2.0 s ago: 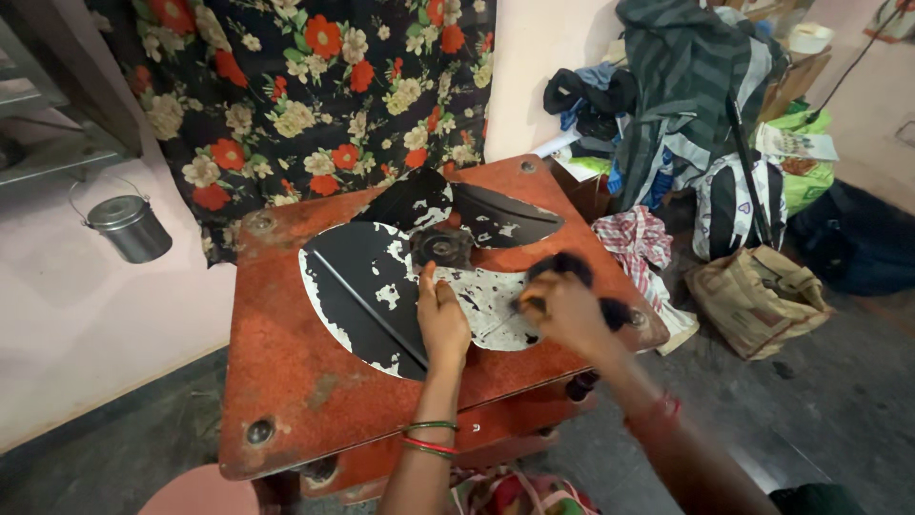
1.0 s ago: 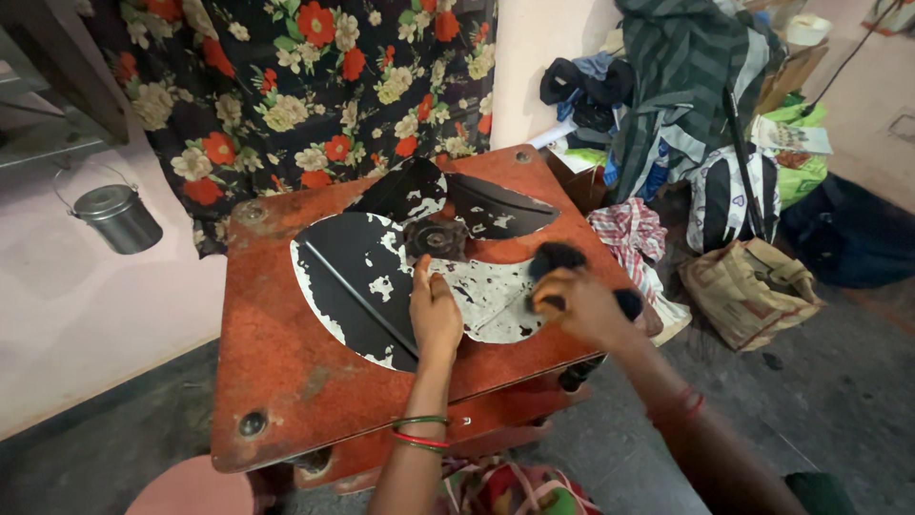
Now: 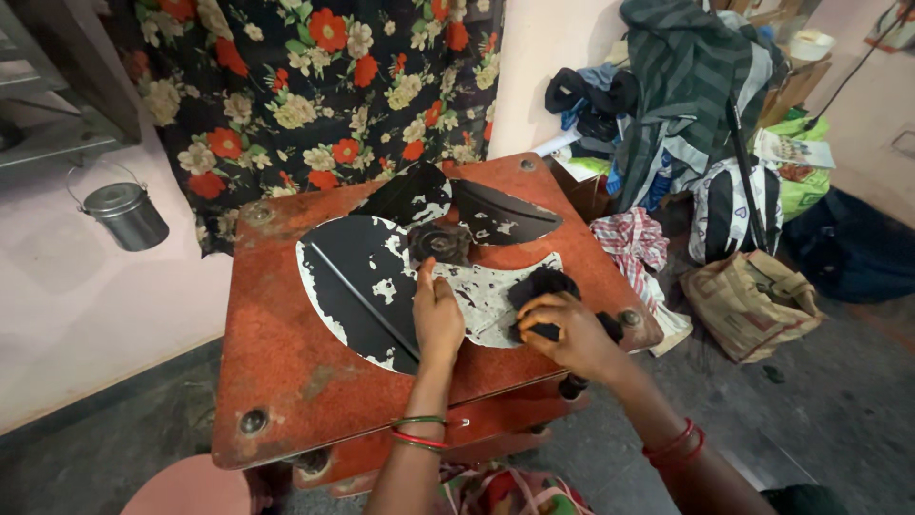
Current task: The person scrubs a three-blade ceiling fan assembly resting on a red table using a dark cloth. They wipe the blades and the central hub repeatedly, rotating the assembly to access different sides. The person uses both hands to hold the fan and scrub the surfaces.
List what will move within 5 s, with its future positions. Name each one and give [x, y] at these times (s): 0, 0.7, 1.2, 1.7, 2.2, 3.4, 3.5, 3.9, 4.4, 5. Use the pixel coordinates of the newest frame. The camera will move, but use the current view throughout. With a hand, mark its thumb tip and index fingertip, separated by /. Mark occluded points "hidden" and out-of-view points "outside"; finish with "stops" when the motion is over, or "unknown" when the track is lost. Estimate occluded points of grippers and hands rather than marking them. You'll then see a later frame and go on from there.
dark cleaning cloth: [542, 292] [469, 288] [562, 256] [564, 258] [535, 292] [515, 296] [528, 290] [576, 272] [579, 259] [499, 280]
left hand: [440, 277]/[433, 256] [431, 280]/[426, 260] [431, 274]/[423, 254] [430, 276]/[423, 255] [429, 277]/[425, 257] [422, 282]/[423, 263] stops
right hand: [528, 342]/[526, 331] [461, 340]/[457, 327] [535, 300]/[533, 290] [547, 303]/[544, 293] [527, 345]/[524, 334] [500, 348]/[499, 338] [516, 343]/[515, 333] [512, 286]/[519, 279] [519, 284]/[525, 274] [482, 313]/[491, 276]

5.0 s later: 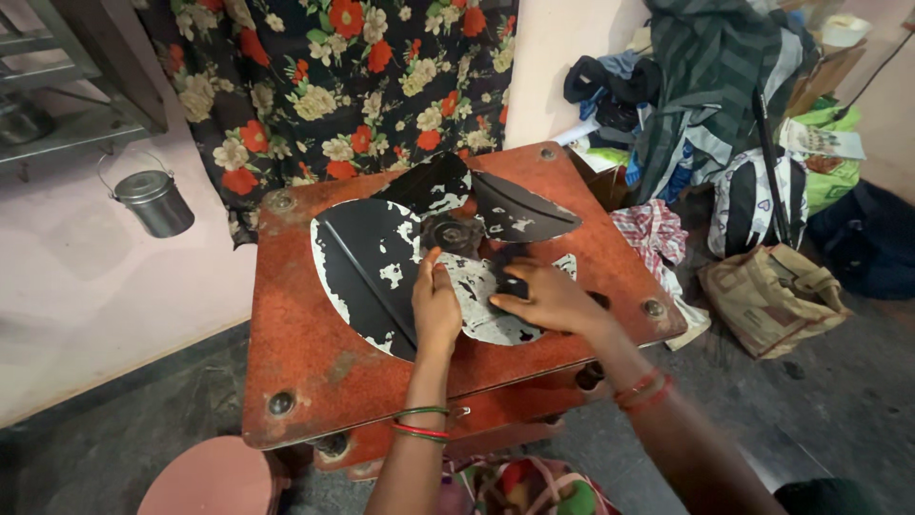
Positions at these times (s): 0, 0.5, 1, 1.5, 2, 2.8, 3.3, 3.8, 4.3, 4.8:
dark cleaning cloth: [515, 272] [507, 289] [474, 301] [466, 285] [497, 335] [550, 306] [559, 312] [543, 322] [507, 337] [526, 320]
right hand: [497, 305]/[507, 268] [511, 314]/[490, 276] [484, 320]/[453, 278] [467, 299]/[448, 265] [504, 340]/[470, 308] [524, 304]/[501, 285] [559, 310]/[536, 297] [548, 320]/[522, 311] [522, 349]/[506, 345] [541, 331]/[528, 330]

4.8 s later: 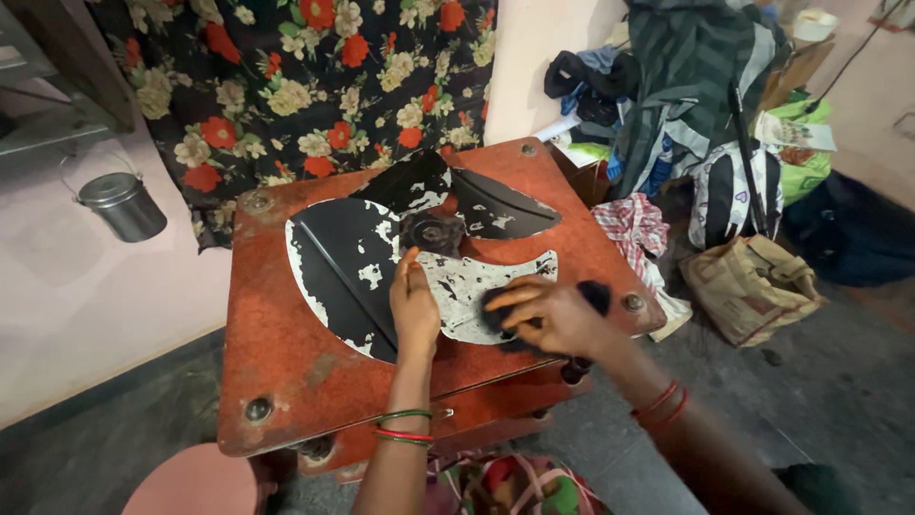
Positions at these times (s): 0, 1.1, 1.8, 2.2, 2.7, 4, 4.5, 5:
dark cleaning cloth: [509, 318] [548, 305] [510, 309] [471, 310] [461, 290] [542, 302] [543, 314] [501, 328]
left hand: [414, 268]/[418, 251] [419, 269]/[420, 253] [416, 260]/[416, 249] [408, 259]/[414, 249] [402, 262]/[410, 249] [419, 267]/[417, 251] [421, 266]/[420, 251] [436, 270]/[415, 249]
right hand: [524, 329]/[511, 328] [537, 300]/[521, 299] [488, 297]/[473, 283] [452, 296]/[434, 279] [441, 271]/[423, 257] [519, 291]/[504, 283] [526, 314]/[502, 292] [481, 321]/[461, 304]

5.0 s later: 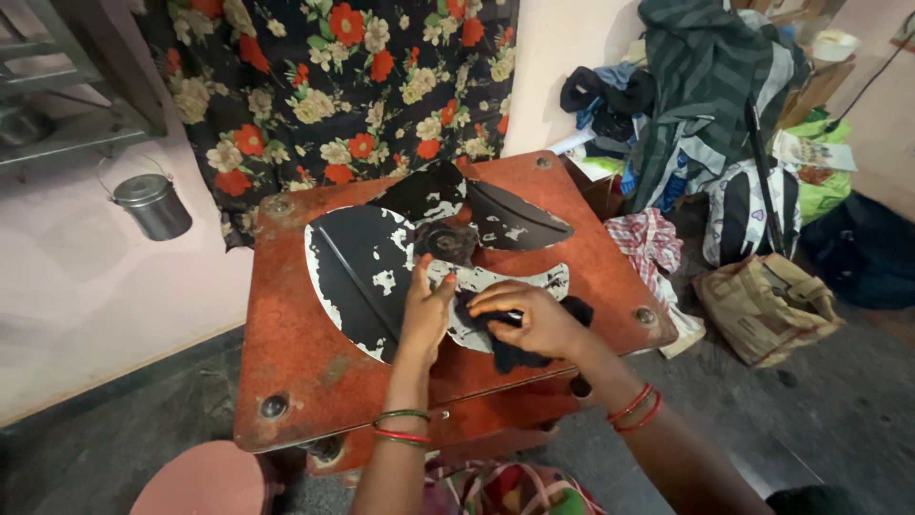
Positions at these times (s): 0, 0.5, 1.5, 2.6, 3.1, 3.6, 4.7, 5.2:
black and white fan blade assembly: [446, 243] [448, 249] [448, 249] [450, 256] [464, 252] stops
dark cleaning cloth: [515, 339] [503, 329] [582, 296] [534, 334] [537, 309] [542, 309] [519, 292] [522, 298]
left hand: [452, 280]/[432, 258] [435, 268]/[430, 260] [445, 279]/[432, 262] [452, 315]/[424, 275] [404, 295]/[405, 257] [410, 292]/[401, 261] [484, 332]/[467, 289] [479, 336]/[469, 285]
right hand: [495, 331]/[476, 313] [484, 319]/[468, 295] [540, 281]/[535, 267] [519, 325]/[510, 302] [504, 270]/[500, 243] [539, 314]/[530, 287] [507, 288]/[486, 280] [499, 299]/[505, 287]

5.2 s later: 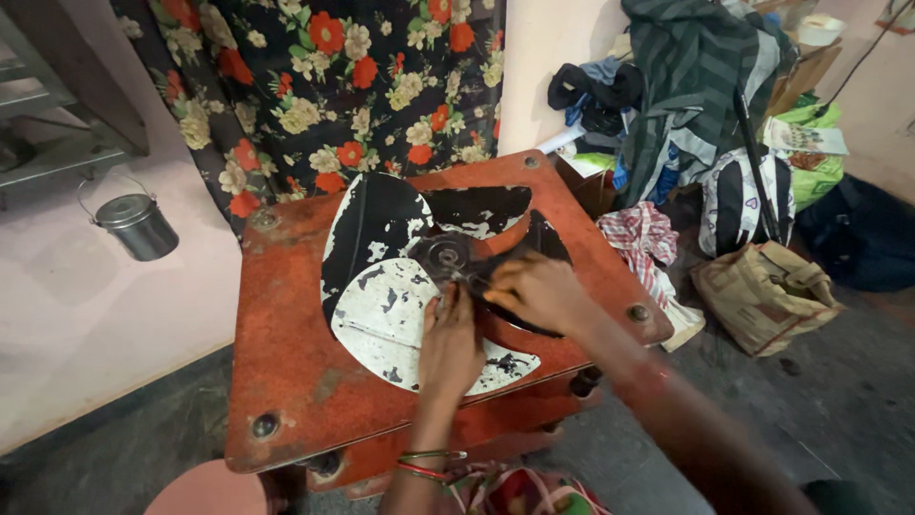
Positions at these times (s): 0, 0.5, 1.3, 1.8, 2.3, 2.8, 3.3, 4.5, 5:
dark cleaning cloth: [512, 298] [547, 291] [505, 317] [557, 343] [557, 261] [567, 345] [556, 265] [559, 253] [564, 353]
left hand: [470, 338]/[458, 287] [466, 318]/[449, 291] [460, 323]/[452, 300] [471, 314]/[450, 294] [492, 322]/[444, 286] [492, 325]/[443, 285] [495, 325]/[452, 280] [499, 337]/[451, 282] [499, 337]/[450, 282]
right hand: [489, 301]/[495, 287] [521, 283]/[511, 264] [480, 314]/[471, 306] [527, 338]/[519, 324] [540, 244]/[542, 238] [537, 326]/[540, 316] [536, 248]/[537, 236] [553, 252]/[560, 251] [533, 332]/[528, 321]

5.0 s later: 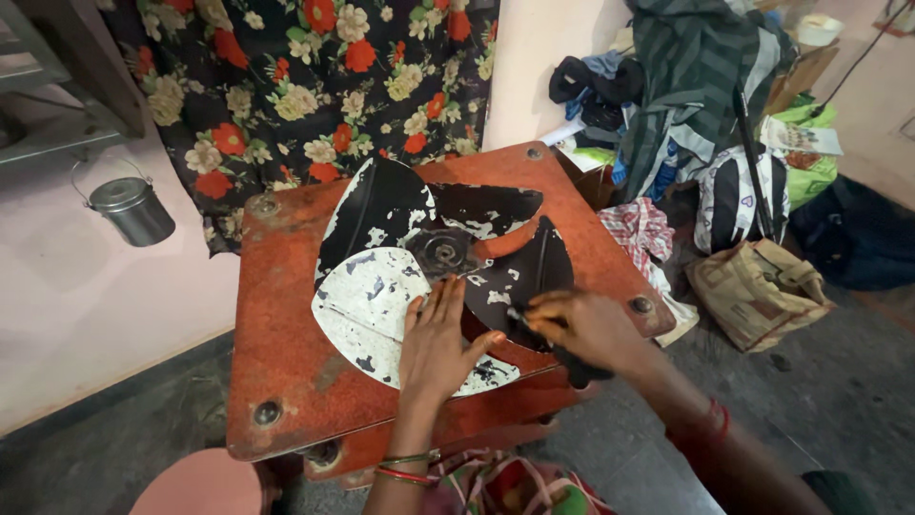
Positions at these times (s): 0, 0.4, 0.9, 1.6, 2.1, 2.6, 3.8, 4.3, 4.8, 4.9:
dark cleaning cloth: [568, 349] [560, 259] [505, 316] [505, 311] [550, 344] [554, 285] [550, 276] [567, 274] [597, 373] [586, 360]
left hand: [502, 333]/[453, 277] [504, 331]/[454, 276] [502, 336]/[442, 274] [502, 345]/[440, 277] [514, 348]/[446, 273] [511, 340]/[451, 274] stops
right hand: [536, 328]/[531, 317] [539, 241]/[541, 232] [487, 309]/[478, 294] [474, 294]/[470, 284] [507, 335]/[502, 321] [526, 274]/[524, 265] [524, 272]/[528, 265] [544, 256]/[547, 250] [553, 357]/[546, 334] [554, 334]/[547, 313]

